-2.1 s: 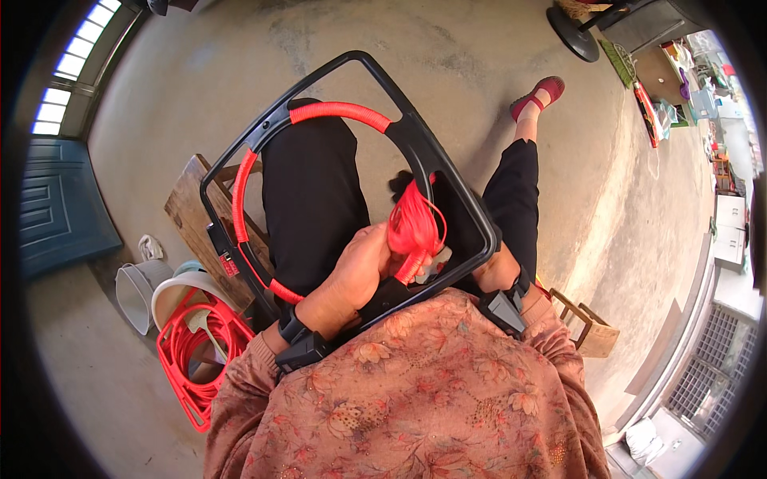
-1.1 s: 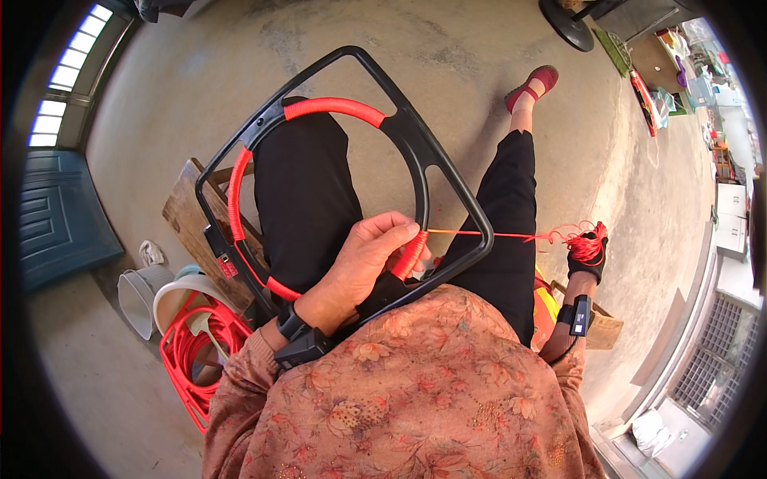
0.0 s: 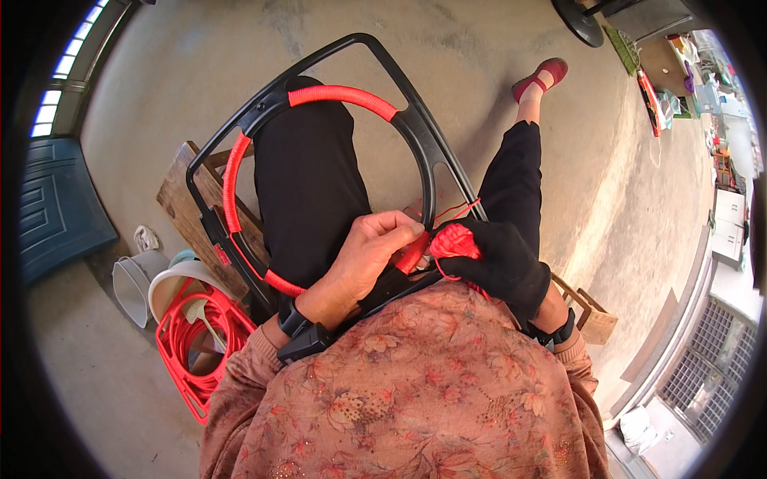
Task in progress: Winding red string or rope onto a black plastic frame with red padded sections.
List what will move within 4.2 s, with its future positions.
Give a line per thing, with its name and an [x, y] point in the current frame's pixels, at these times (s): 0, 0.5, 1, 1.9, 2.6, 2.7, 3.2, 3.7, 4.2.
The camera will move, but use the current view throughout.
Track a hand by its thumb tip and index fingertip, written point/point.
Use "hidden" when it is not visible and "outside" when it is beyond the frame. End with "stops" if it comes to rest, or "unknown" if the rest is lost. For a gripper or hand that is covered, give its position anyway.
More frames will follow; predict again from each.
bundle of red string: [454, 243] [547, 229] [418, 211] [607, 235] [512, 225] [491, 235] [429, 217] [422, 208] [594, 228]
left hand: [416, 224]/[423, 238] [418, 223]/[426, 239] [417, 226]/[426, 241] [410, 215]/[437, 235] [413, 227]/[418, 234] [413, 228]/[418, 235] [417, 225]/[420, 241] [404, 215]/[426, 236] [405, 222]/[435, 239]
right hand: [452, 259]/[453, 231] [557, 222]/[544, 208] [464, 240]/[453, 218] [601, 222]/[605, 213] [560, 223]/[549, 208] [552, 225]/[540, 210] [465, 230]/[451, 215] [475, 203]/[450, 204] [589, 209]/[582, 210]

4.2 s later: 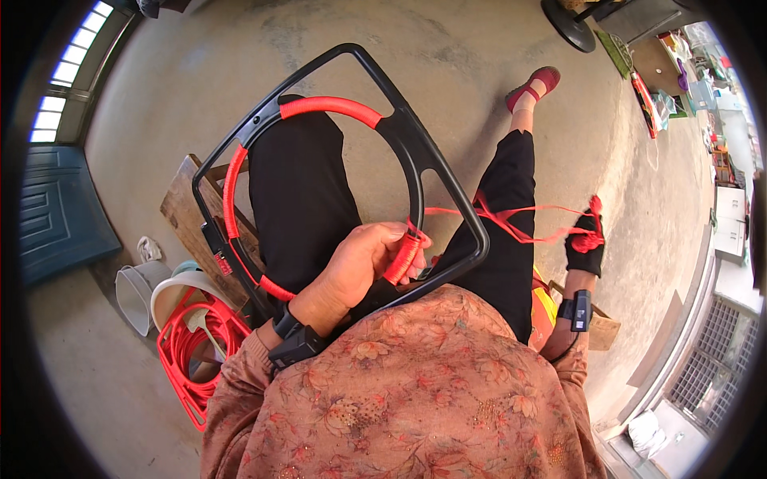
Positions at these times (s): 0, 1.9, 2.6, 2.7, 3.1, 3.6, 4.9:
bundle of red string: [588, 230] [590, 249] [426, 222] [410, 221] [397, 209] [589, 233] [479, 159]
left hand: [392, 228]/[423, 245] [402, 224]/[416, 237] [400, 232]/[404, 235] [404, 229]/[411, 231] [385, 214]/[410, 231] [395, 218]/[414, 231] [398, 224]/[418, 241]
right hand: [582, 211]/[576, 213] [600, 234]/[593, 223] [474, 244]/[468, 226] [459, 235]/[450, 218] [456, 204]/[438, 203] [595, 214]/[585, 212] [518, 160]/[503, 145]

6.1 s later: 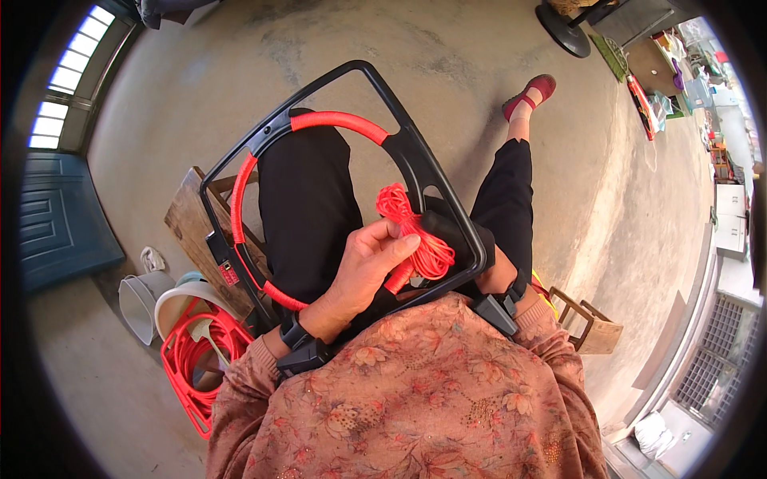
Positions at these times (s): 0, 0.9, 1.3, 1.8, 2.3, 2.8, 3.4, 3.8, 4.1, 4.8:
bundle of red string: [413, 234] [581, 234] [507, 231] [415, 239] [470, 169] [548, 250] [586, 252] [586, 261] [469, 229] [437, 241]
right hand: [455, 255]/[440, 231] [597, 208]/[586, 225] [528, 250]/[527, 227] [441, 239]/[424, 219] [511, 173]/[493, 169] [565, 217]/[550, 220] [600, 231]/[588, 236] [609, 250]/[597, 239] [484, 246]/[476, 230] [455, 241]/[450, 228]

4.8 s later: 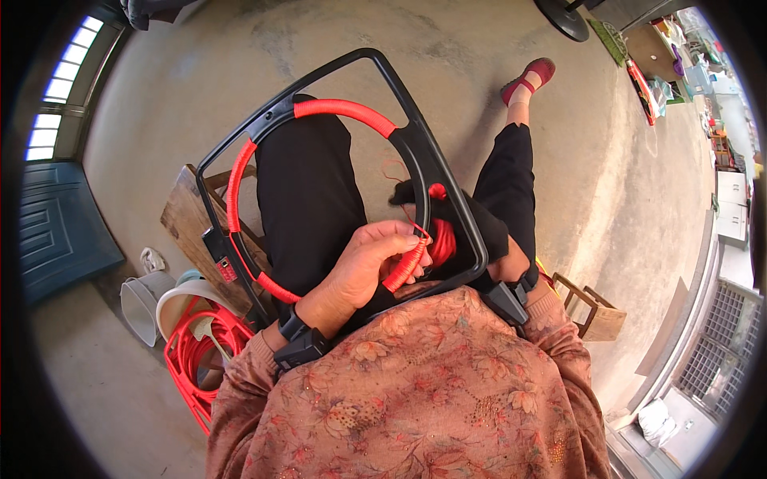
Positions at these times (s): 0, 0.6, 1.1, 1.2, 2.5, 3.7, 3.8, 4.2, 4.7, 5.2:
black plastic frame with red-wrapped ring: [334, 201] [333, 200] [332, 201] [332, 203] [294, 211] [366, 213] [362, 210] [355, 202] [336, 200] [287, 159]
bundle of red string: [441, 230] [499, 242] [487, 249] [486, 249] [590, 257] [448, 231] [469, 244] [508, 269] [546, 229] [618, 317]
left hand: [410, 236]/[423, 242] [409, 224]/[423, 241] [415, 229]/[426, 245] [415, 231]/[425, 247] [292, 192]/[314, 205] [406, 229]/[407, 239] [407, 224]/[413, 236] [444, 236]/[441, 207] [445, 228]/[449, 235] [270, 116]/[289, 117]
right hand: [460, 230]/[454, 216] [509, 232]/[497, 226] [462, 245]/[461, 242] [460, 244]/[458, 241] [615, 235]/[602, 231] [489, 256]/[478, 239] [490, 260]/[481, 244] [488, 272]/[480, 261] [538, 209]/[528, 197] [637, 307]/[630, 302]

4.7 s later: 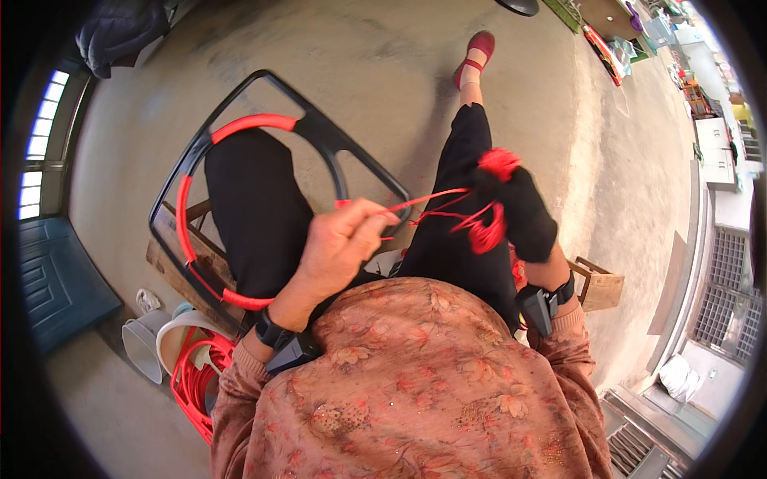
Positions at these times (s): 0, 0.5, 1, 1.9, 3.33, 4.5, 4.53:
black plastic frame with red-wrapped ring: [273, 208] [228, 180] [239, 200] [233, 197] [234, 206] [269, 185] [270, 182]
bundle of red string: [493, 200] [612, 281] [612, 258] [556, 263] [594, 228] [533, 113] [520, 106]
left hand: [381, 217]/[389, 223] [207, 144]/[224, 141] [263, 130]/[282, 131] [229, 141]/[243, 128] [244, 152]/[255, 164] [346, 165]/[358, 160] [355, 164]/[365, 157]
right hand: [478, 180]/[468, 170] [630, 267]/[622, 264] [630, 241]/[625, 236] [563, 274]/[561, 267] [613, 222]/[604, 215] [560, 156]/[552, 124] [552, 162]/[546, 130]

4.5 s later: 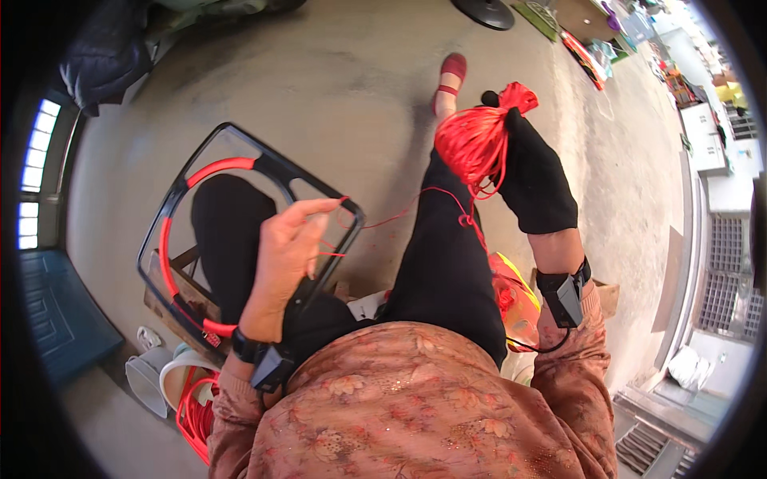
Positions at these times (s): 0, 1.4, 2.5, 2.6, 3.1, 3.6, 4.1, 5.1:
black plastic frame with red-wrapped ring: [242, 242] [254, 223] [246, 235] [249, 236] [259, 224] [260, 221] [262, 214] [272, 216]
bundle of red string: [482, 138] [579, 150] [636, 190] [635, 192] [563, 206] [502, 191] [524, 204] [524, 221]
left hand: [319, 219]/[329, 209] [303, 198]/[305, 207] [299, 199]/[302, 215] [299, 199]/[304, 214] [299, 189]/[310, 200] [296, 190]/[306, 204] [325, 196]/[332, 201] [330, 198]/[333, 210]
right hand: [518, 194]/[511, 159] [594, 132]/[587, 135] [651, 177]/[642, 172] [652, 178]/[643, 172] [558, 192]/[555, 188] [500, 179]/[488, 176] [517, 189]/[511, 189] [513, 220]/[510, 217]

